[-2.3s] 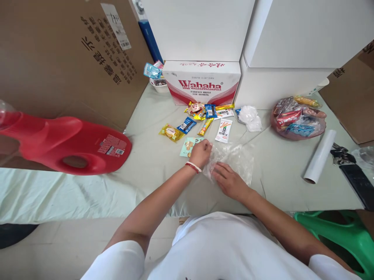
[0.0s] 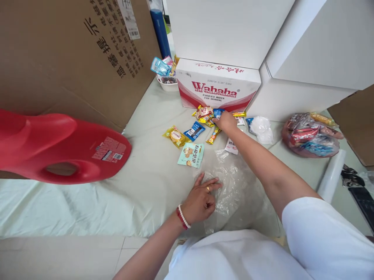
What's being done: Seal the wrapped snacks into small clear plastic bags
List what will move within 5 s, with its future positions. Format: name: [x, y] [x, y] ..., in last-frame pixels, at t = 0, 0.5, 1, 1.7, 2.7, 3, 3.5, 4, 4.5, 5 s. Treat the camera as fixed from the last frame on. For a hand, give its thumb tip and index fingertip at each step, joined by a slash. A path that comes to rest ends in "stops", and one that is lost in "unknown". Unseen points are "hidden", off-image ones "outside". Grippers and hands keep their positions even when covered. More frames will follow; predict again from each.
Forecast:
clear plastic wrap sheet: [231, 187] [231, 186] [232, 189] [226, 195] [223, 184] [220, 175] [216, 176] [209, 183] [227, 182] [227, 183]
blue snack packet: [218, 114] [193, 126] [206, 134] [223, 184] [221, 184] [221, 184] [221, 184] [212, 182] [217, 182] [223, 182]
blue snack packet: [195, 131] [195, 131] [198, 134] [217, 183] [210, 186] [210, 186] [210, 186] [207, 185] [211, 182] [215, 180]
left hand: [213, 204]/[210, 212] [213, 203]/[210, 211] [211, 202]/[215, 204] [202, 202]/[206, 185] [194, 210]/[198, 210] [191, 183]/[188, 191] [195, 179]/[183, 164] [190, 178]/[190, 180] [222, 184]/[229, 182] [219, 189]/[224, 183]
right hand: [215, 119]/[222, 116] [201, 124]/[195, 120] [211, 137]/[204, 128] [227, 190]/[223, 178] [253, 210]/[249, 212] [242, 173]/[241, 176] [211, 159]/[211, 154] [224, 194]/[210, 191] [228, 203]/[217, 195] [240, 183]/[240, 184]

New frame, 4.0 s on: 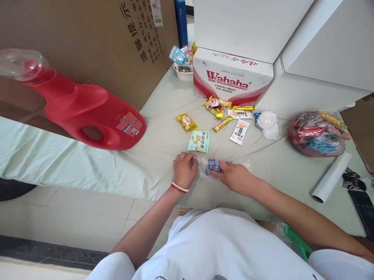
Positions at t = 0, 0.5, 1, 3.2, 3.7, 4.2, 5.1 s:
clear plastic wrap sheet: [212, 166] [228, 165] [228, 167] outside [331, 133] [334, 136] [351, 130]
blue snack packet: [214, 166] [219, 166] [224, 166] outside [330, 133] [334, 136] [351, 130]
blue snack packet: [210, 167] [213, 165] [217, 163] hidden hidden hidden hidden
left hand: [195, 159]/[195, 161] [224, 166]/[230, 165] [220, 170]/[225, 166] unknown
right hand: [224, 176]/[212, 172] [227, 183]/[218, 176] [240, 169]/[240, 170] outside [338, 130]/[335, 128] [350, 129]/[341, 128] [317, 155]/[313, 151]

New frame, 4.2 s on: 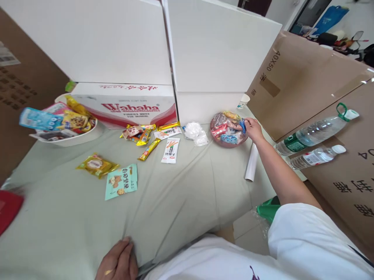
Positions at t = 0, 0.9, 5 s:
white square bowl: [69, 131] [69, 131] [154, 134]
left hand: [131, 251]/[136, 244] [128, 250]/[133, 246] [137, 137]/[130, 145]
right hand: [247, 119]/[245, 119] [238, 145]/[236, 143] [234, 191]/[233, 187]

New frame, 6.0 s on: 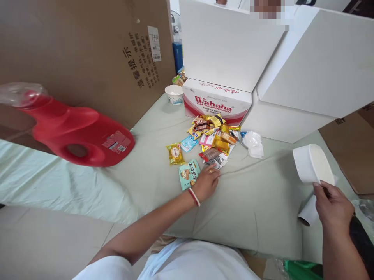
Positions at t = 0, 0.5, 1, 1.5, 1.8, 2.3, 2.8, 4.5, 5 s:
white square bowl: [281, 172] [294, 158] stops
white paper cup: [174, 95] [174, 95] [169, 101] [219, 183] [218, 186] [222, 186] [231, 190] hidden hidden
crumpled white tissue: hidden hidden hidden [218, 184] [212, 186] [272, 166] [270, 139] stops
clear round plastic container: [179, 81] [179, 81] [179, 81] [179, 81] [179, 81] [179, 81] [179, 81] [179, 81] [178, 94]
bunch of mixed snack packets: [179, 78] [179, 78] [179, 78] [179, 78] [179, 78] [179, 78] [179, 78] [179, 78] [177, 91]
left hand: [218, 181]/[224, 181] [174, 109]/[175, 108] [169, 104]/[169, 105] [208, 203]/[223, 199] [210, 204]/[222, 199] [209, 202]/[219, 199] [214, 207]/[225, 204] [176, 105]/[179, 102] unknown

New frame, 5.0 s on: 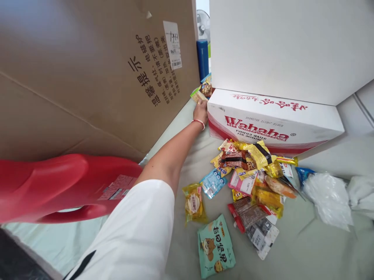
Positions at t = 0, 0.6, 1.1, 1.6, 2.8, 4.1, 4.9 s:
clear round plastic container: [204, 122] [194, 217] [281, 254] hidden hidden hidden hidden
bunch of mixed snack packets: [200, 117] [187, 178] [209, 190] [227, 200] stops

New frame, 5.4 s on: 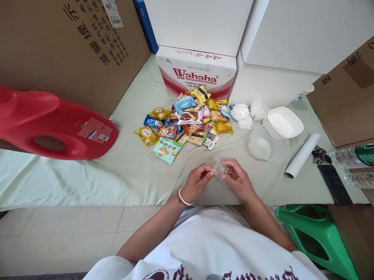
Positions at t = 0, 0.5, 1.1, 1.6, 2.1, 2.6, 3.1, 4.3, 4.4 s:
clear plastic wrap piece: [219, 170] [219, 167] [218, 175] [208, 173] [200, 168] [199, 161] [218, 177] [207, 176] [206, 175]
left hand: [214, 171]/[213, 175] [189, 169]/[188, 171] [186, 165]/[184, 168] [194, 172]/[194, 175] [193, 158]/[191, 163] [197, 155]/[194, 160] [205, 168]/[199, 163] [181, 163]/[179, 170] [182, 166]/[181, 172]
right hand: [223, 173]/[222, 169] [249, 160]/[251, 159] [239, 166]/[234, 167] [204, 162]/[202, 161] [201, 159]/[196, 161] [210, 168]/[201, 167] [219, 191]/[207, 189] [235, 175]/[235, 178] [242, 173]/[237, 177]

